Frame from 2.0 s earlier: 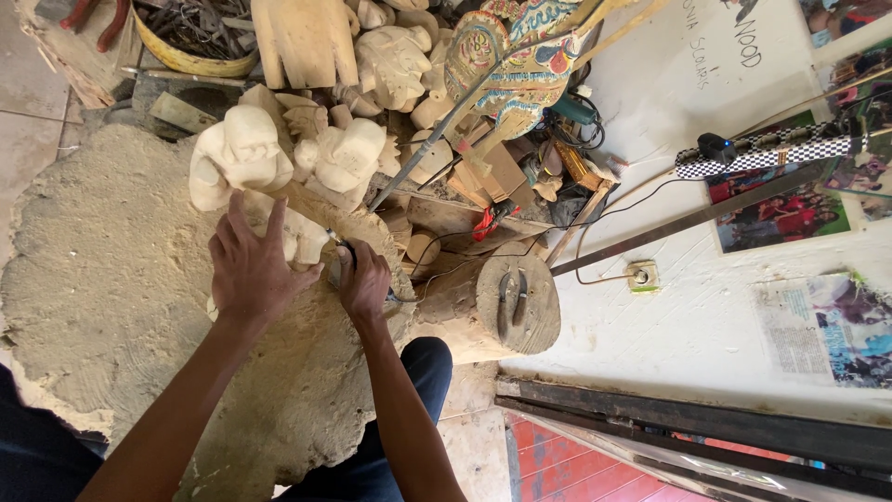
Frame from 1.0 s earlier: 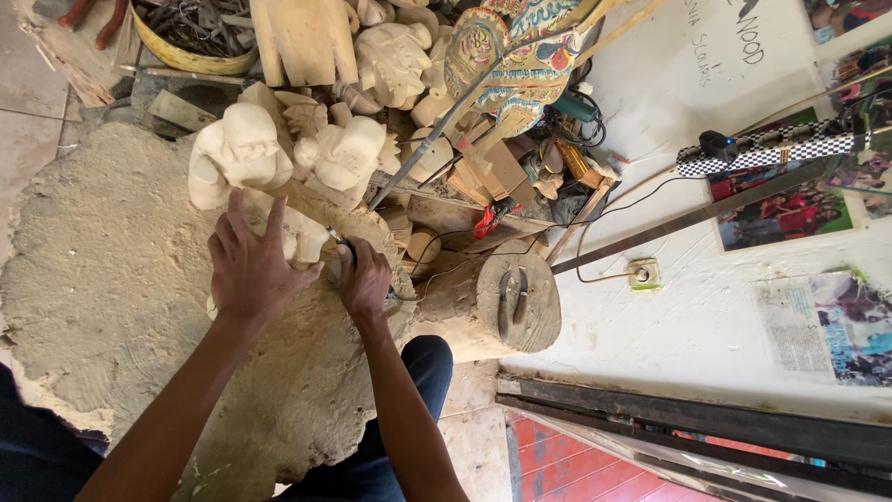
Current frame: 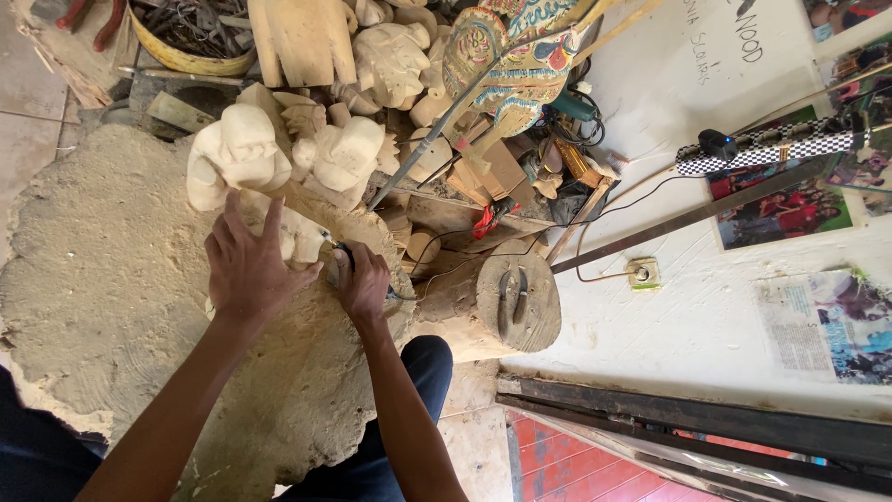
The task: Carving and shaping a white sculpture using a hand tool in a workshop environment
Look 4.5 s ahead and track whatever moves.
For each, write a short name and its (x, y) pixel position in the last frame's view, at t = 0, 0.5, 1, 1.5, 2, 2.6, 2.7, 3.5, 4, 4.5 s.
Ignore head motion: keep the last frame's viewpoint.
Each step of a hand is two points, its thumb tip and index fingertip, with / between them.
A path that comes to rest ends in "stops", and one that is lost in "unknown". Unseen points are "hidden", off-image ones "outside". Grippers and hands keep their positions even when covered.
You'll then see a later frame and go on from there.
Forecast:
small pale wooden figurine: (280, 241) (282, 241) (280, 242) (283, 246) (296, 251) (299, 254) (295, 254) (290, 253) stops
left hand: (324, 269)/(274, 199) (322, 267)/(278, 199) (322, 272)/(274, 198) (321, 275)/(279, 199) (331, 276)/(320, 212) (326, 278)/(323, 223) (324, 280)/(322, 224) (319, 275)/(319, 216) stops
right hand: (336, 250)/(340, 246) (343, 242)/(343, 243) (342, 245)/(341, 247) (350, 247)/(346, 247) (350, 248)/(349, 243) (354, 250)/(353, 245) (352, 250)/(353, 246) (346, 253)/(347, 246) stops

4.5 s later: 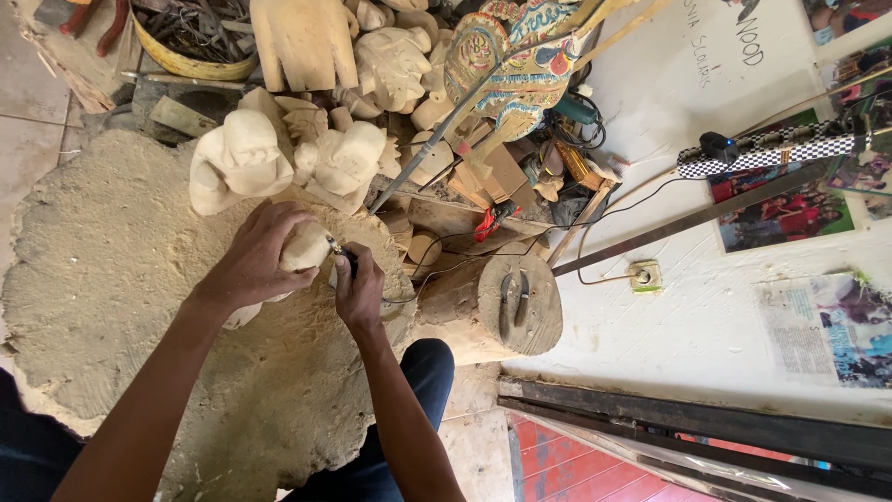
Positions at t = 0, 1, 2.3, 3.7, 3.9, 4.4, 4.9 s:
corded rotary carving tool: (350, 261) (349, 261) (346, 269) (343, 269) (344, 270) (343, 278) (344, 269)
left hand: (315, 278)/(316, 218) (317, 273)/(309, 220) (310, 272)/(307, 223) (293, 264)/(301, 221) (290, 265)/(298, 221) (291, 261)/(298, 220) (292, 277)/(298, 219)
right hand: (340, 258)/(342, 250) (334, 255)/(340, 250) (331, 261)/(332, 259) (326, 259)/(327, 258) (326, 260)/(326, 260) (323, 268)/(322, 268) (328, 259)/(328, 260)

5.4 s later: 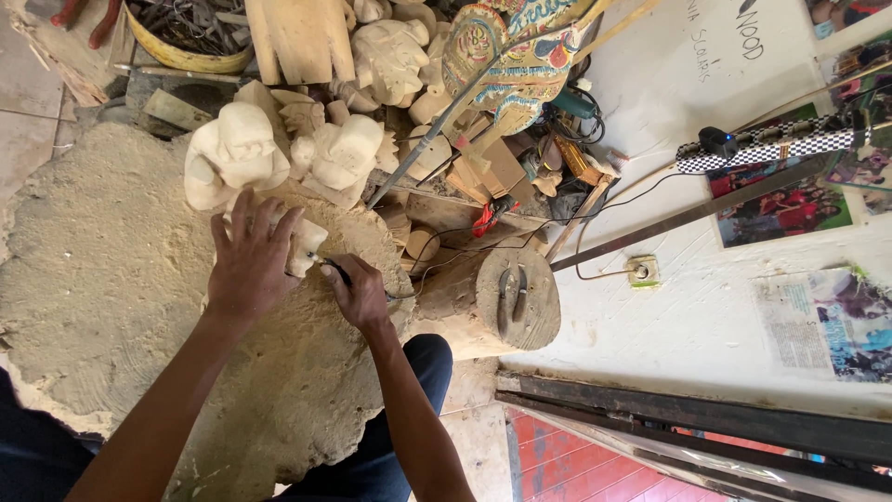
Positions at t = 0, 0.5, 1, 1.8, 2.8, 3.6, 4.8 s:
left hand: (287, 257)/(293, 215) (292, 275)/(295, 212) (290, 252)/(296, 212) (308, 283)/(297, 213) stops

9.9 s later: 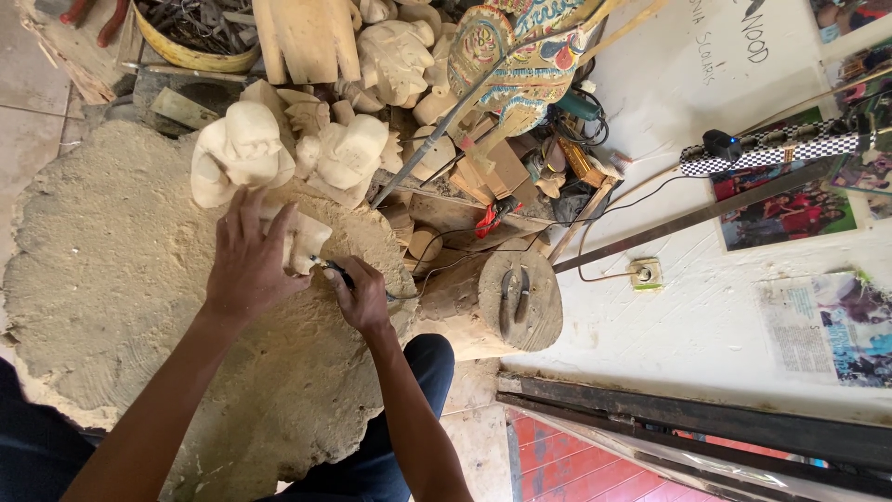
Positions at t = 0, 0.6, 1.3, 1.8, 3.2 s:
right hand: (325, 264)/(324, 262) (332, 253)/(341, 251) (331, 256)/(339, 260) (336, 254)/(344, 254) (323, 255)/(328, 255)

